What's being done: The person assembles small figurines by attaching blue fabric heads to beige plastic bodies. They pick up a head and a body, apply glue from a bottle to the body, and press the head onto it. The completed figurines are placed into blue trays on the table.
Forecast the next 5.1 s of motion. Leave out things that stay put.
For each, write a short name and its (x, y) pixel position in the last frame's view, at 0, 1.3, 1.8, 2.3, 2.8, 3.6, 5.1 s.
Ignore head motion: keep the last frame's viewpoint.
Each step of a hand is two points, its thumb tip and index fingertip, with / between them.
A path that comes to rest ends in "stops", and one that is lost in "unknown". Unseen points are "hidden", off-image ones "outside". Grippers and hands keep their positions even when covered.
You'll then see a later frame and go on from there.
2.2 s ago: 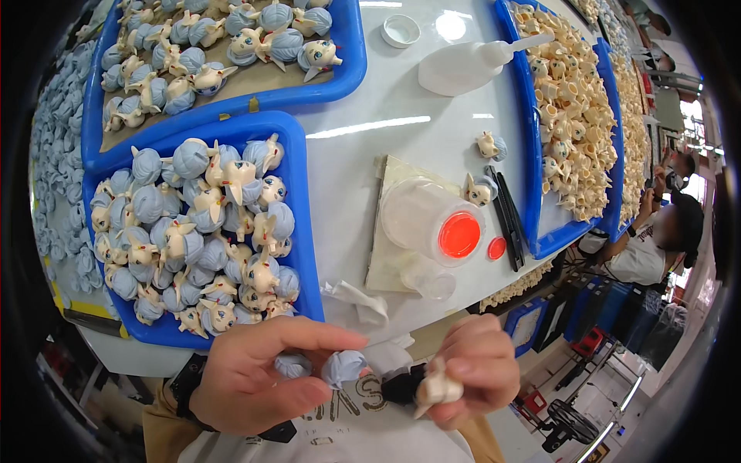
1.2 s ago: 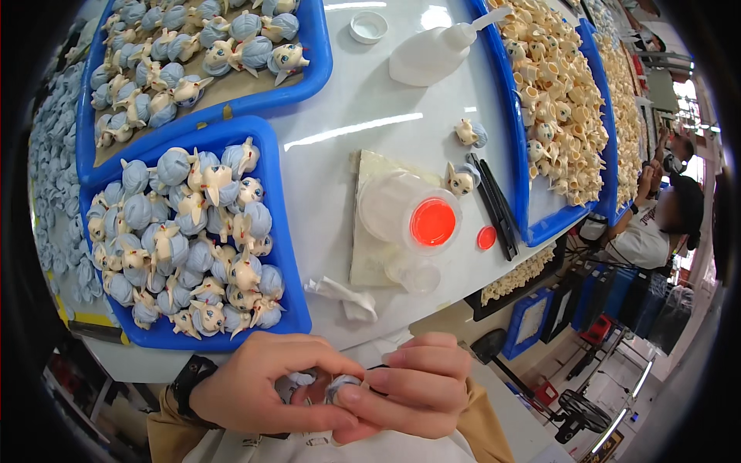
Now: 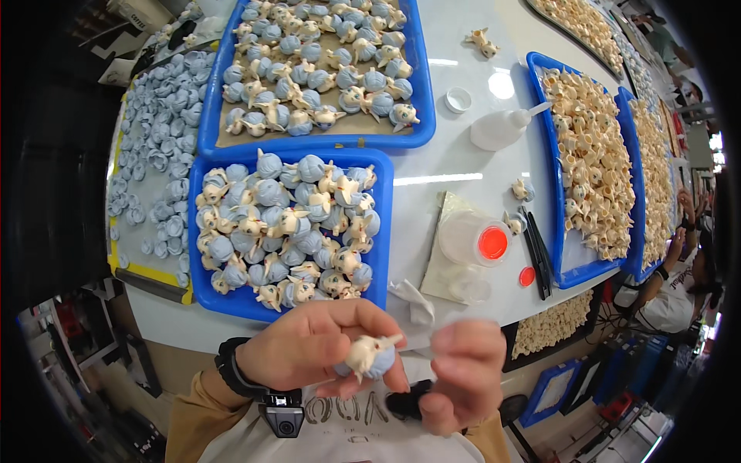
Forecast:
translucent glue bottle: (500, 128) (500, 128) (500, 128) (500, 128) (561, 150) (528, 342) (528, 343)
beige figurine head: (366, 352) (392, 377) (239, 231) hidden hidden hidden hidden
blue figurine hair piece: (343, 368) (344, 358) (192, 251) (255, 294) (332, 335) (347, 332) (362, 330)
left hand: (342, 339)/(392, 338) (377, 391)/(402, 352) (244, 244)/(229, 217) (196, 371)/(191, 313) (337, 365)/(357, 333) (322, 337)/(353, 314) (342, 318)/(369, 328)
right hand: (431, 396)/(441, 358) (399, 392)/(429, 363) (436, 419)/(465, 381) (600, 303)/(628, 244) (553, 166)/(560, 137) (519, 363)/(526, 323) (522, 361)/(530, 323)

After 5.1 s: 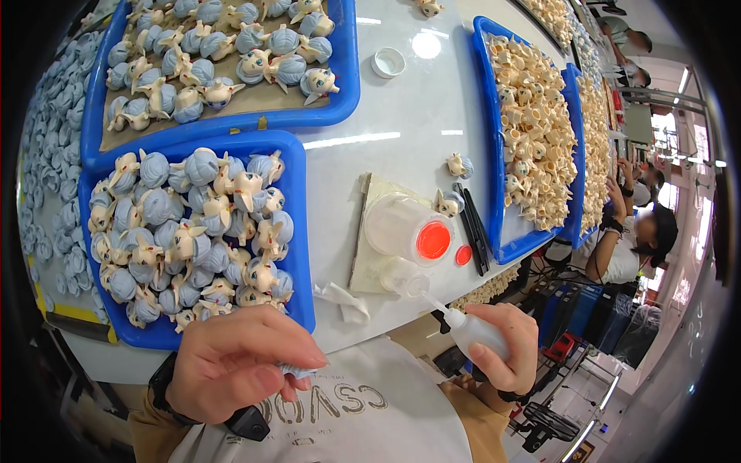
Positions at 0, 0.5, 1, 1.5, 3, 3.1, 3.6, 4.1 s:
translucent glue bottle: (478, 337) (477, 337) (479, 338) (480, 337) (444, 300) (460, 297) (453, 121) (458, 137)
blue figurine hair piece: (298, 370) (294, 365) (298, 367) (299, 366) (289, 363) (288, 363) (277, 356) (291, 387)
left hand: (271, 369)/(304, 359) (270, 370)/(310, 352) (275, 368)/(307, 357) (277, 367)/(309, 356) (264, 362)/(299, 348) (262, 363)/(297, 349) (258, 371)/(277, 327) (277, 410)/(291, 361)
right hand: (471, 348)/(476, 310) (470, 348)/(475, 309) (472, 350)/(477, 311) (473, 349)/(478, 311) (444, 313)/(453, 281) (456, 308)/(468, 277) (443, 141)/(468, 110) (537, 162)/(567, 129)

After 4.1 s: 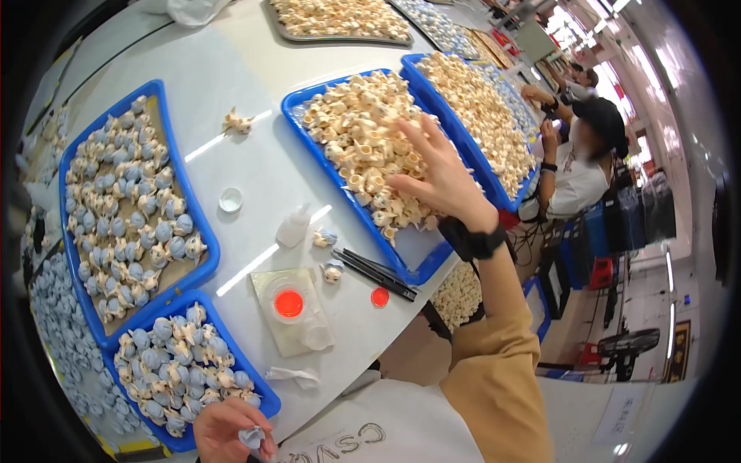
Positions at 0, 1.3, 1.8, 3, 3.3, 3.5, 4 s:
left hand: (242, 450)/(249, 421) (232, 441)/(240, 415) (222, 437)/(227, 414) (229, 439)/(236, 418) (228, 444)/(236, 417) (236, 449)/(241, 420) (238, 445)/(239, 416)
right hand: (399, 178)/(409, 128) (395, 102)/(397, 80) (368, 105)/(378, 85) (417, 176)/(410, 146) (416, 193)/(405, 159) (458, 172)/(456, 147) (450, 182)/(450, 171)

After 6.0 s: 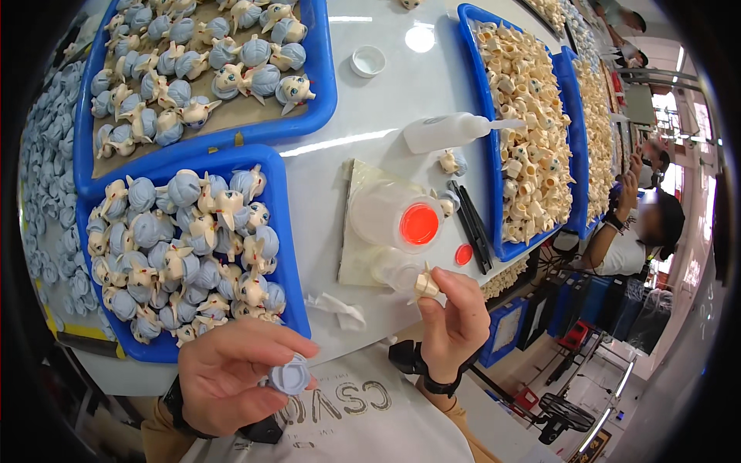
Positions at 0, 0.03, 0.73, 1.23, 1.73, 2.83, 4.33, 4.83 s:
blue figurine hair piece: (289, 374) (288, 372) (300, 390) (308, 384) (318, 381) (348, 406) hidden hidden
beige figurine head: (425, 285) (424, 285) (417, 282) (428, 284) (369, 403) (366, 408) hidden hidden
left hand: (278, 399)/(283, 352) (278, 399)/(283, 352) (290, 413)/(303, 370) (291, 408)/(299, 356) (304, 400)/(307, 346) (334, 428)/(335, 357) (86, 328)/(50, 294) (69, 290)/(38, 244)
right hand: (417, 297)/(438, 273) (416, 297)/(438, 273) (413, 299)/(420, 268) (425, 296)/(442, 275) (352, 402)/(375, 391) (336, 416)/(343, 379) (432, 352)/(430, 314) (420, 348)/(420, 318)

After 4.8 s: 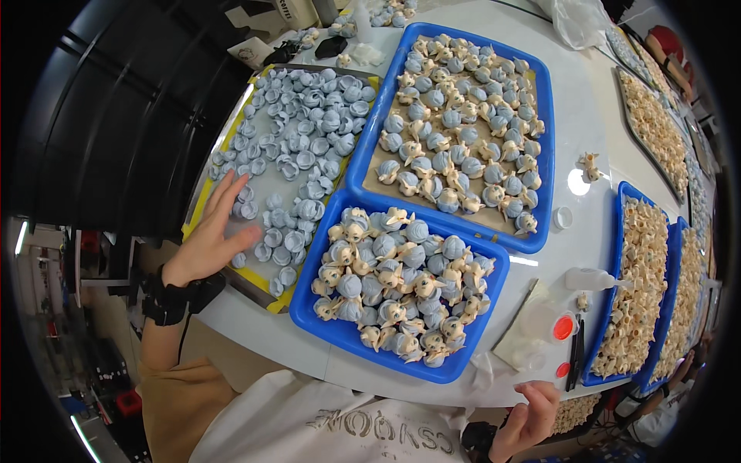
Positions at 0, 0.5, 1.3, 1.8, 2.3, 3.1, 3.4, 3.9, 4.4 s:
handful of blue hair pieces: hidden hidden (272, 208) (242, 174) (216, 163) (280, 319) (435, 391) (435, 398) (433, 389)
left hand: (253, 230)/(240, 174) (283, 264)/(270, 180) (269, 217)/(277, 198) (247, 186)/(252, 172) (216, 144)/(231, 138) (261, 291)/(305, 308) (460, 421)/(463, 404) (438, 427)/(452, 405) (440, 415)/(450, 396)
right hand: (525, 402)/(533, 385) (517, 398)/(521, 384) (509, 401)/(516, 386) (500, 398)/(506, 387) (496, 394)/(502, 381) (458, 436)/(473, 418) (439, 415)/(474, 394) (433, 435)/(476, 408) (453, 442)/(478, 409)

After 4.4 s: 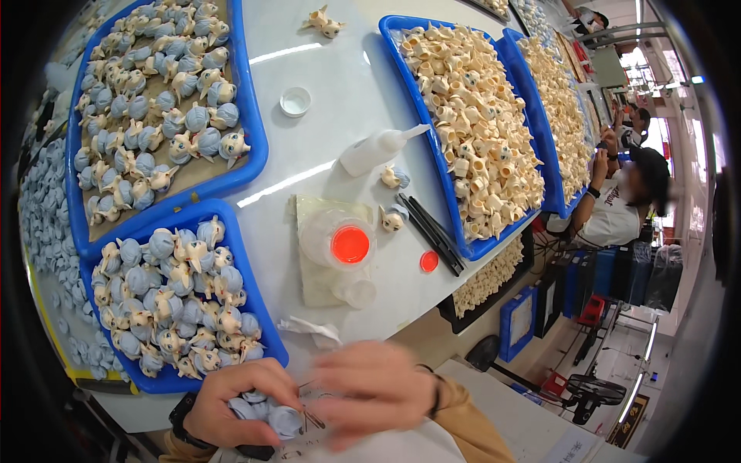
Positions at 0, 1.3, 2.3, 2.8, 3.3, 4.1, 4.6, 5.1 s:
handful of blue hair pieces: (251, 406) (258, 416) (246, 395) (231, 385) (232, 385) (236, 393) (237, 394) (254, 392)
blue figurine hair piece: (286, 421) (300, 428) (292, 402) (268, 394) (268, 393) (278, 399) (283, 399) (295, 394)
beige figurine head: hidden (333, 445) (471, 369) (402, 302) (393, 301) (399, 303) (402, 315) (307, 382)
left hand: (270, 436)/(289, 395) (296, 450)/(306, 413) (291, 420)/(294, 383) (245, 409)/(283, 374) (243, 408)/(282, 371) (267, 421)/(281, 381) (270, 416)/(288, 381) (283, 402)/(298, 386)
right hand: (333, 439)/(324, 401) (341, 439)/(323, 457) (455, 392)/(475, 349) (394, 313)/(410, 289) (390, 310)/(401, 285) (397, 313)/(404, 290) (398, 330)/(412, 311) (305, 402)/(298, 385)

